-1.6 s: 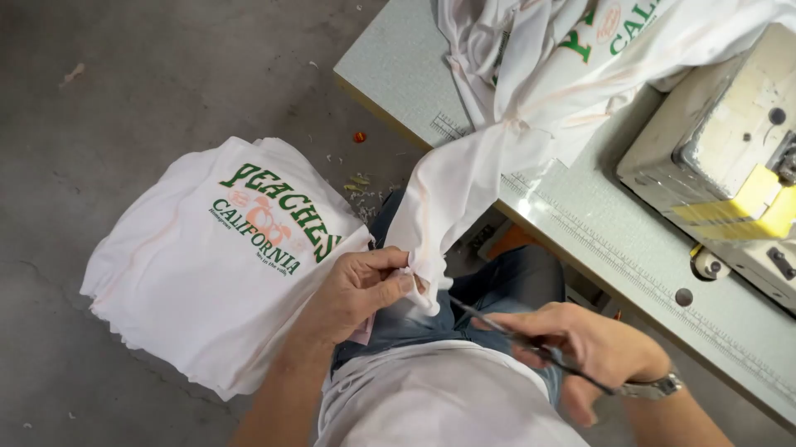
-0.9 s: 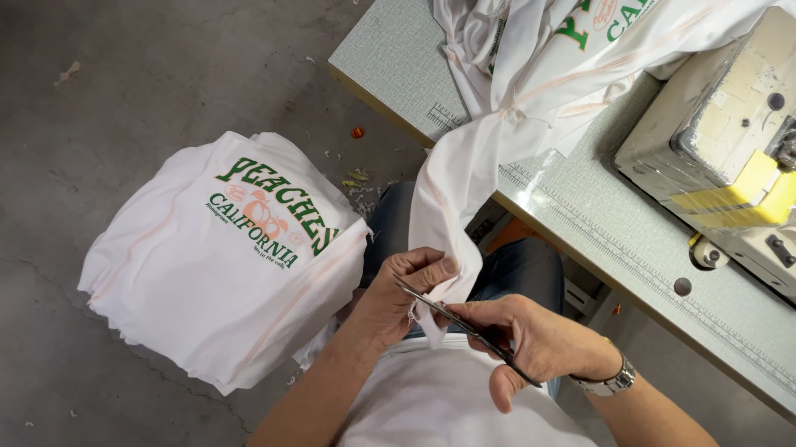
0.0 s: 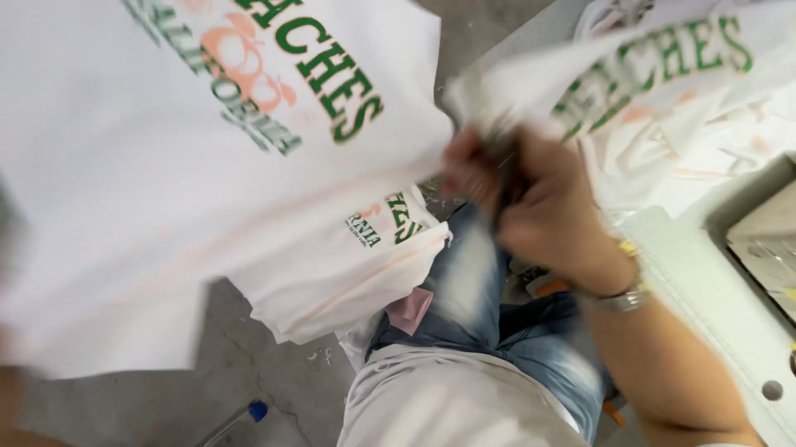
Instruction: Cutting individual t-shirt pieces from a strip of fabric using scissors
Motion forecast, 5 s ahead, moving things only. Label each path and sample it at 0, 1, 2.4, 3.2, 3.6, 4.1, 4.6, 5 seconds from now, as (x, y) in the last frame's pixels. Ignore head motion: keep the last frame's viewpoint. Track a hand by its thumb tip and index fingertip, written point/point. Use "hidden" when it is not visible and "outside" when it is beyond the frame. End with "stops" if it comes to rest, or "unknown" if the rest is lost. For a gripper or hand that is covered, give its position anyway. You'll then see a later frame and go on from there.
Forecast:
black-handled metal scissors: (504, 161) (470, 278) outside (618, 307) (577, 296) (611, 150) (625, 107) (435, 243)
white printed t-shirt piece: (211, 149) (321, 233) (332, 244) (332, 244) (332, 244) (332, 244) (332, 244) hidden
white printed t-shirt piece: (634, 81) (584, 171) (573, 99) (590, 162) (586, 165) (422, 225) (295, 94) (314, 210)
left hand: (53, 220)/(83, 225) (437, 257)/(432, 253) (539, 202)/(546, 185) (524, 255)/(541, 237) (536, 279)/(544, 255) (239, 183)/(262, 204) (1, 274)/outside (239, 257)/(224, 216)
right hand: (455, 172)/(460, 158) (451, 317)/(436, 251) outside (647, 393)/(578, 275) (597, 370)/(530, 271) (622, 195)/(601, 163) (565, 140)/(529, 99) (446, 256)/(416, 227)

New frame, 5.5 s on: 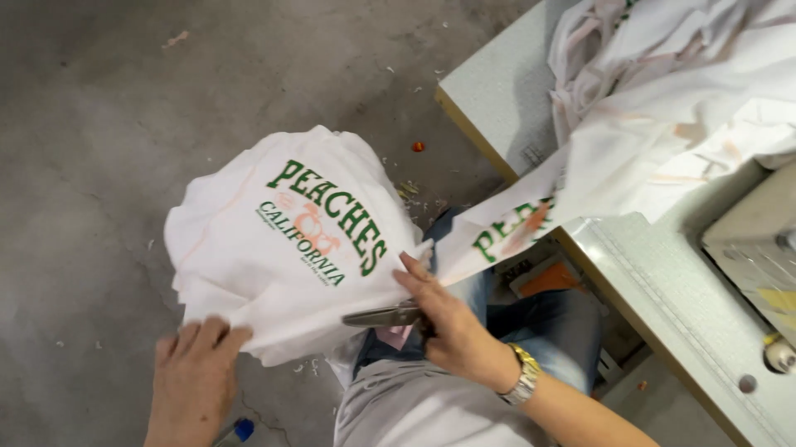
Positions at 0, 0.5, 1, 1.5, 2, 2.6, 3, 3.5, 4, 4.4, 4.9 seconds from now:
black-handled metal scissors: (400, 315) (495, 351) (432, 298) (508, 283) (712, 28) (619, 40) (661, 154) (539, 284) (538, 312) (519, 334) (585, 179)
white printed t-shirt piece: (516, 223) (510, 218) (510, 218) (510, 218) (575, 176) (542, 81) (557, 141) (567, 207) (556, 240) (563, 272) (479, 301)
left hand: (217, 358)/(246, 348) (417, 283)/(414, 273) (405, 271)/(411, 278) (460, 277)/(455, 246) (467, 133)/(466, 161) (502, 53)/(467, 10) (456, 103)/(454, 81) (447, 185)/(445, 221) (436, 204)/(452, 220) (444, 238)/(468, 258) (360, 213)/(362, 211)
right hand: (434, 330)/(397, 273) (489, 395)/(466, 316) (409, 353)/(408, 272) (510, 303)/(521, 253) (694, 101)/(717, 87) (591, 105)/(600, 88) (646, 225)/(659, 196) (562, 351)/(504, 257) (561, 383)/(492, 307) (528, 406)/(483, 337) (575, 231)/(569, 162)

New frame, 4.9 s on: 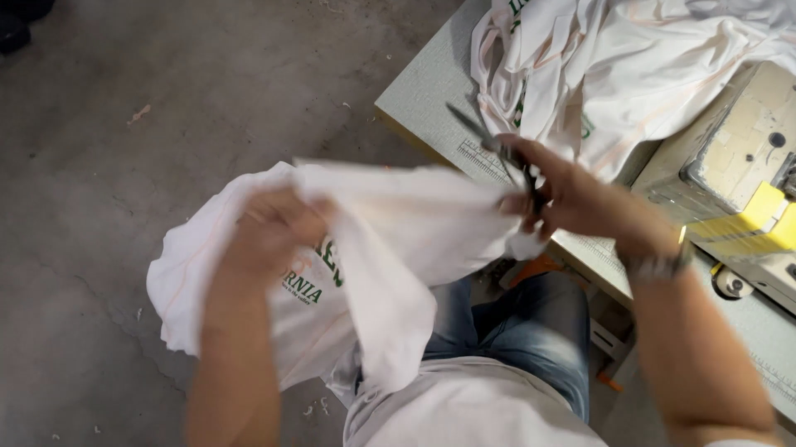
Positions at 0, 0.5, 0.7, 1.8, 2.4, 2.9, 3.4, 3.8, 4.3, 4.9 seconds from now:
black-handled metal scissors: (510, 159) (405, 160) (386, 225) (512, 202) outside outside (500, 207) (435, 249) outside (378, 259)
white printed t-shirt piece: (398, 248) (113, 190) (165, 238) (297, 222) (297, 222) (297, 222) (297, 222) (297, 222) (297, 222) hidden
white printed t-shirt piece: hidden (463, 65) (454, 139) (506, 135) (467, 146) (442, 89) (447, 146) (456, 170) (259, 71) (259, 272)
left hand: (321, 222)/(322, 220) outside (168, 408)/(173, 400) (463, 217)/(444, 179) (371, 87)/(377, 107) (485, 109)/(483, 104) (374, 183)/(415, 159) (408, 193)/(418, 202) outside (248, 305)/(205, 287)
right hand: (511, 204)/(495, 148) (380, 186)/(382, 161) (389, 242)/(385, 238) (489, 241)/(501, 196) outside outside (513, 274)/(467, 225) (456, 303)/(410, 253) outside (387, 272)/(377, 268)

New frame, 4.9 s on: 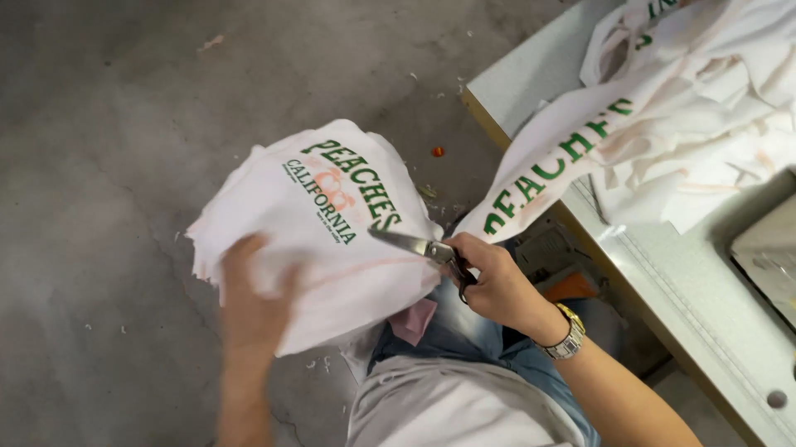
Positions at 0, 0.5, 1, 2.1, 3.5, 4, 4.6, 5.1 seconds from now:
black-handled metal scissors: (438, 252) (459, 293) (567, 235) (742, 77) (608, 244) (495, 15) (450, 231) (489, 266)
white printed t-shirt piece: (560, 155) (546, 150) (546, 150) (635, 164) (490, 292) (152, 34) (311, 249) (319, 228)
white printed t-shirt piece: hidden hidden hidden hidden hidden (611, 24) (493, 149) (514, 193)
left hand: (298, 265)/(262, 237) (416, 252)/(413, 248) (523, 254)/(516, 223) (668, 160)/(671, 153) (414, 318)/(419, 310) unknown
right hand: (443, 268)/(435, 261) (438, 341)/(433, 268) (539, 269)/(552, 232) (679, 95)/(670, 108) (583, 295)/(582, 221) (481, 48)/outside (473, 253)/(474, 250) (471, 315)/(474, 250)

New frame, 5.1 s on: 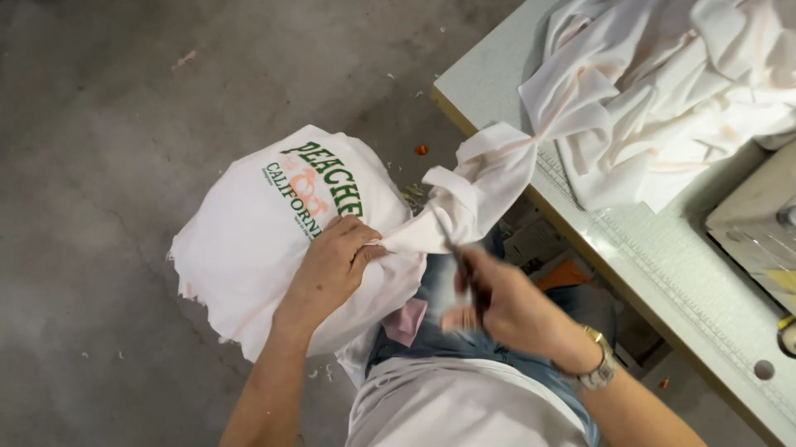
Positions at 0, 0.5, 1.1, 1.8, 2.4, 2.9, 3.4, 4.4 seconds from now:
black-handled metal scissors: (463, 263) (396, 282) (395, 284) (486, 118) (756, 25) (496, 311) (459, 320) (512, 114)
white printed t-shirt piece: (286, 242) (292, 235) (312, 222) (276, 261) stops
white printed t-shirt piece: (479, 186) (479, 186) (479, 186) (476, 197) (510, 202) (490, 235) (489, 228) (236, 210)
left hand: (383, 249)/(382, 246) (379, 263)/(367, 256) (368, 274)/(376, 271) (487, 184)/(473, 157) (396, 184)/(401, 154) (416, 245)/(427, 238) (412, 307)/(437, 241) (18, 329)/(53, 293)
right hand: (449, 315)/(447, 249) (374, 348)/(364, 273) (407, 353)/(379, 273) (510, 159)/(517, 150) (671, 76)/(674, 78) (515, 366)/(453, 298) (489, 389)/(440, 341) (451, 145)/(452, 128)

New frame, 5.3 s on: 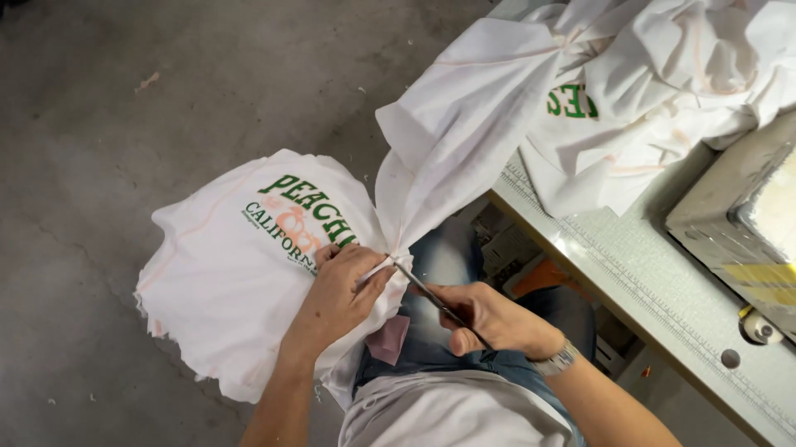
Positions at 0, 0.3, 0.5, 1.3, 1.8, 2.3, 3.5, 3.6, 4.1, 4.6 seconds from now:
black-handled metal scissors: (438, 304) (424, 280) (418, 275) (582, 192) (607, 174) outside (402, 298) (393, 300) (219, 340) (188, 351)
white printed t-shirt piece: (460, 124) (460, 124) (460, 124) (490, 129) (487, 141) (486, 126) (264, 279) (256, 284) (231, 284) (221, 287)
white printed t-shirt piece: hidden hidden hidden hidden hidden hidden (441, 151) (438, 153) (407, 156) (407, 156)
left hand: (397, 270)/(387, 281) (395, 278)/(390, 293) (387, 283)/(393, 283) (460, 170)/(456, 176) (389, 87)/(387, 90) (459, 64)/(446, 71) (171, 391)/(170, 380) (157, 394)/(157, 382) (172, 365)/(134, 345) (168, 391)/(134, 345)
right hand: (445, 351)/(409, 303) (441, 328)/(393, 284) (429, 325)/(397, 279) (558, 216)/(565, 210) (572, 200)/(579, 190) (586, 64)/outside (425, 318)/(413, 317) (405, 320)/(386, 298) (233, 394)/(206, 344) (201, 391)/(197, 368)

